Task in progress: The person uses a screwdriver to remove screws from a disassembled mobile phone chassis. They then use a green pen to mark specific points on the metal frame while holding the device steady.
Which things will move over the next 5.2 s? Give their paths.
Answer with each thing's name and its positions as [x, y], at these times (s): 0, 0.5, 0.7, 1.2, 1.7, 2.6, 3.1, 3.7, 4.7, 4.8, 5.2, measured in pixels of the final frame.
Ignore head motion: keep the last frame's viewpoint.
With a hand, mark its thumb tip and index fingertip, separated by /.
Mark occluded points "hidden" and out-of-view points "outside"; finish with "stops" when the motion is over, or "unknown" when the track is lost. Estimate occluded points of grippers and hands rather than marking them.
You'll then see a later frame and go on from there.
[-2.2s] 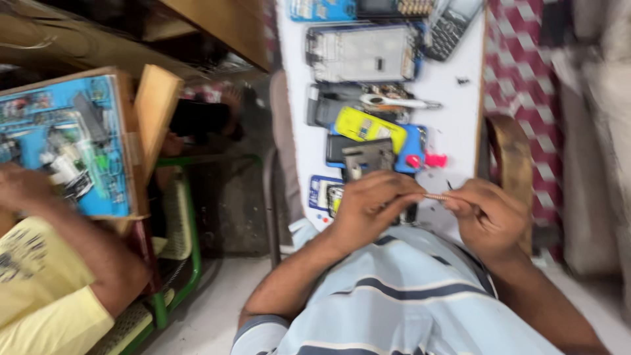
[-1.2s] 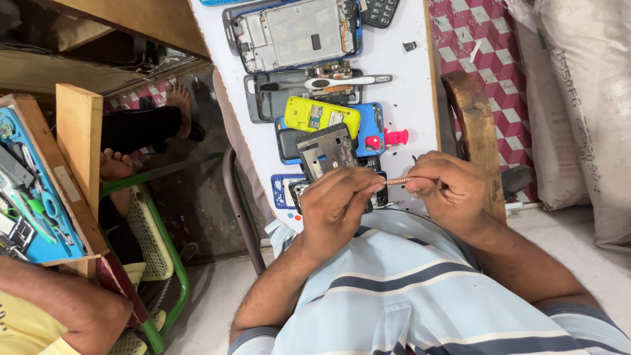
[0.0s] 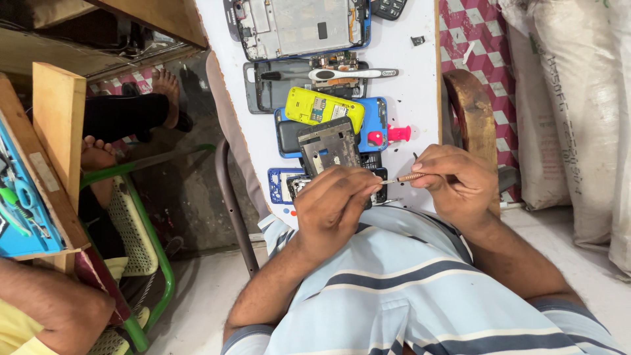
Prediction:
copper-colored screwdriver handle: [415, 177] [414, 180] [416, 185] [428, 192] [425, 197] [440, 198] [430, 199] [423, 196] [417, 192] [416, 192] [420, 196]
small silver screwdriver bit: [387, 181] [388, 185] [394, 194] [402, 203] [403, 206] [407, 209] [413, 208] [406, 204] [399, 196] [399, 196] [405, 203]
left hand: [373, 186]/[373, 179] [379, 189]/[377, 183] [384, 197]/[381, 191] [397, 214]/[384, 199] [401, 217]/[386, 203] [399, 219]/[389, 203] [406, 219]/[396, 203] [399, 213]/[391, 201] [387, 204]/[383, 194] [389, 204]/[385, 194] [387, 225]/[393, 205]
right hand: [414, 182]/[421, 167] [410, 185]/[418, 172] [418, 190]/[422, 176] [438, 196]/[429, 182] [432, 200]/[427, 185] [456, 191]/[431, 194] [446, 196]/[425, 194] [438, 194]/[420, 190] [428, 189]/[414, 188] [428, 189]/[415, 190] [432, 195]/[418, 191]

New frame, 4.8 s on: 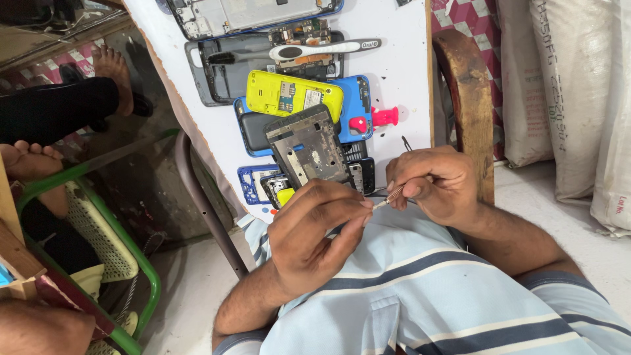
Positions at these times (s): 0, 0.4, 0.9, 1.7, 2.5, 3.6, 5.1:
copper-colored screwdriver handle: [397, 192] [402, 199] [410, 218] [409, 220] [404, 208] [396, 199] [415, 203]
small silver screwdriver bit: [379, 205] [385, 215] [394, 238] [397, 234] [389, 218] [373, 205] [378, 222]
left hand: [368, 214]/[362, 206] [367, 240]/[372, 222] [374, 245]/[387, 250] [383, 243]/[389, 231] [383, 225]/[379, 214] [360, 209]/[363, 201] [370, 232]/[353, 222]
right hand: [410, 191]/[396, 189] [415, 199]/[400, 191] [424, 226]/[408, 204] [422, 225]/[405, 206] [411, 217]/[406, 195] [389, 206]/[400, 203] [434, 188]/[417, 189]

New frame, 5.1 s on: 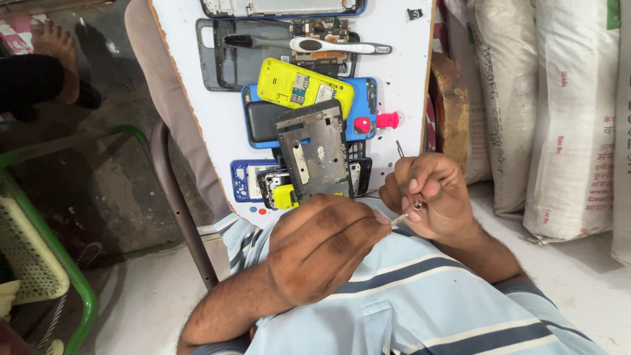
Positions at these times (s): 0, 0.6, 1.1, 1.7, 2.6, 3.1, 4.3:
left hand: [385, 230]/[377, 218] [386, 234]/[378, 222] [390, 236]/[380, 225] [387, 237]/[381, 222] [386, 234]/[382, 222] [385, 233]/[378, 219] [371, 225]/[374, 204]
right hand: [437, 190]/[419, 191] [436, 181]/[418, 192] [434, 195]/[415, 202] [435, 200]/[416, 203] [445, 217]/[426, 202] [446, 211]/[430, 197] [437, 214]/[431, 192]

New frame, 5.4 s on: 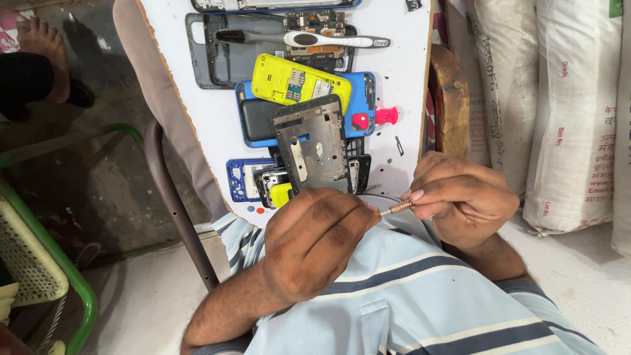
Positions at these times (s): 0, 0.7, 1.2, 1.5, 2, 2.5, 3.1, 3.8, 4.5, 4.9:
small silver screwdriver bit: [384, 212] [384, 211] [382, 216] [380, 211] [381, 209] [382, 211] hidden hidden [380, 160] [379, 161]
left hand: [375, 218]/[371, 208] [374, 219]/[371, 206] [372, 222]/[369, 212] [370, 216]/[369, 206] [370, 215]/[370, 203] [377, 213]/[377, 205] [403, 169]/[413, 162] [406, 166]/[420, 140] [395, 176]/[396, 161] [392, 176]/[390, 160]
right hand: [421, 213]/[420, 192] [421, 211]/[418, 192] [410, 219]/[416, 197] [398, 225]/[413, 203] [395, 208]/[405, 192] [389, 210]/[405, 201] [433, 177]/[430, 165] [430, 160]/[428, 148] [420, 156]/[424, 156] [415, 159]/[433, 165]

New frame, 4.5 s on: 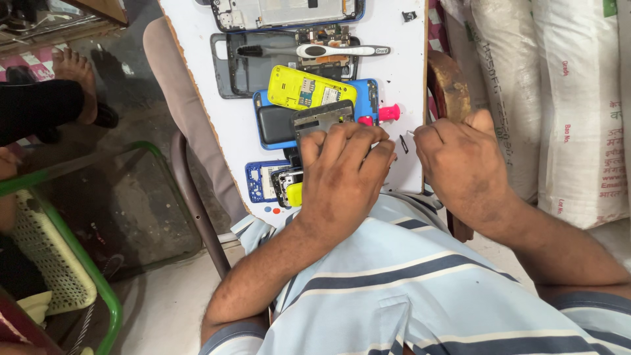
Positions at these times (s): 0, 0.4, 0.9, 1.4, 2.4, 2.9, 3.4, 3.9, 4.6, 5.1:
small silver screwdriver bit: [376, 145] [375, 146] [374, 147] [372, 148] [407, 180] [409, 181] [408, 182] [406, 180] [406, 187] [405, 188]
left hand: [391, 159]/[390, 144] [389, 160]/[385, 144] [388, 161]/[385, 146] [391, 163]/[386, 149] [400, 185]/[402, 173] [405, 190]/[403, 176] [402, 188]/[401, 177] [391, 190]/[388, 179] [392, 198]/[388, 192] [398, 195]/[395, 190]
right hand: [417, 143]/[421, 142] [413, 146]/[430, 151] [413, 141]/[435, 149] [413, 144]/[435, 152] [426, 187]/[436, 166] [429, 188]/[437, 167] [426, 186]/[439, 162] [433, 178]/[443, 159] [424, 183]/[435, 164] [418, 184]/[429, 172]

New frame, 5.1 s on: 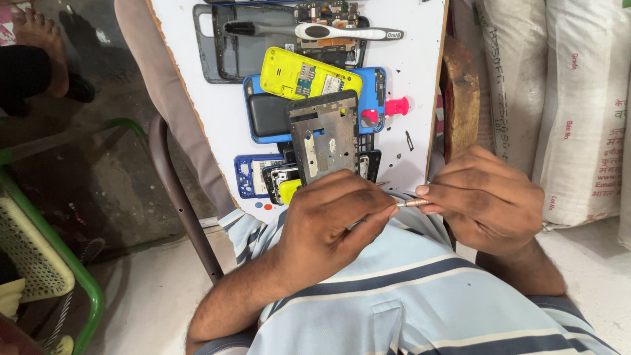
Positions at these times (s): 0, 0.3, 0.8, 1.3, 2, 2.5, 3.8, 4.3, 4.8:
copper-colored screwdriver handle: [421, 202] [423, 202] [445, 186] hidden hidden hidden [451, 111] [477, 80] [441, 168]
small silver screwdriver bit: [400, 205] [402, 205] [428, 184] hidden hidden hidden hidden hidden [392, 182]
left hand: [393, 212]/[390, 207] [396, 214]/[391, 206] [407, 197]/[422, 180] [418, 144]/[417, 138] [282, 146]/[270, 127] [273, 138]/[249, 110] [412, 181]/[405, 179] [417, 182]/[410, 179] [370, 183]/[375, 175]
right hand: [415, 199]/[427, 188] [419, 208]/[425, 189] [439, 189]/[462, 185] [441, 153]/[446, 149] [428, 147]/[433, 145] [438, 151]/[433, 149] [458, 121]/[453, 108] [485, 90]/[477, 83] [430, 175]/[433, 161]

